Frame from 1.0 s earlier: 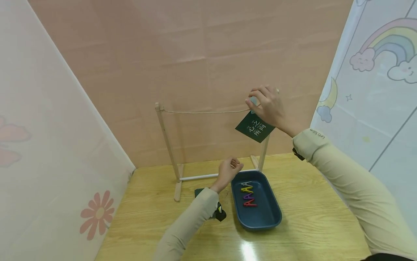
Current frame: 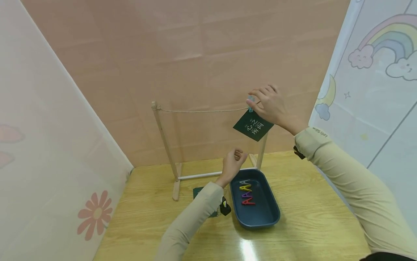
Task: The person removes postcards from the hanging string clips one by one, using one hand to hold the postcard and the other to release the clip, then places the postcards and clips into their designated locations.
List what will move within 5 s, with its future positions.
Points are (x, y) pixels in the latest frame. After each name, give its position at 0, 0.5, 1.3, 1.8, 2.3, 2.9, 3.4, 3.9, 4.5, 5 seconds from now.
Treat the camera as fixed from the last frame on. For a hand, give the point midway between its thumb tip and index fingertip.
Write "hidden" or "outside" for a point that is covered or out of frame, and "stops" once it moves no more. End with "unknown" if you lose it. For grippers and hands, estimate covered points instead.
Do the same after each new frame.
dark green postcard with four large white characters: (253, 126) (253, 126) (255, 129) (253, 129) (251, 128) (250, 129) (250, 130) (249, 130) (242, 132) (239, 132)
left hand: (249, 154) (252, 147) (253, 137) (251, 137) (249, 137) (247, 136) (247, 137) (246, 137) (240, 139) (237, 139)

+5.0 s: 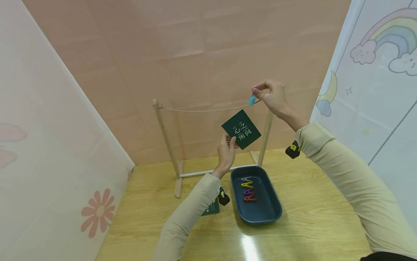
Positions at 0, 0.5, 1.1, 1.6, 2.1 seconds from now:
dark green postcard with four large white characters: (241, 129) (239, 130) (238, 131) (236, 134) (233, 138)
light blue clothespin: (253, 98) (255, 97) (253, 105) (253, 111) (250, 119)
left hand: (239, 136) (237, 137) (236, 138) (233, 141) (230, 145)
right hand: (257, 88) (260, 88) (258, 100) (257, 107) (255, 116)

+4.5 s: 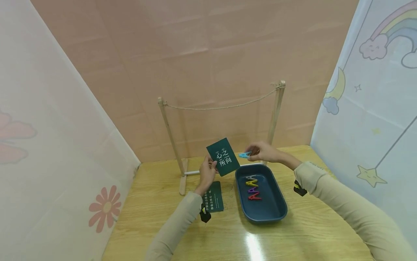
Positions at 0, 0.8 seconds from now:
dark green postcard with four large white characters: (223, 157) (221, 165)
light blue clothespin: (245, 154) (244, 170)
left hand: (219, 162) (215, 170)
right hand: (250, 157) (250, 173)

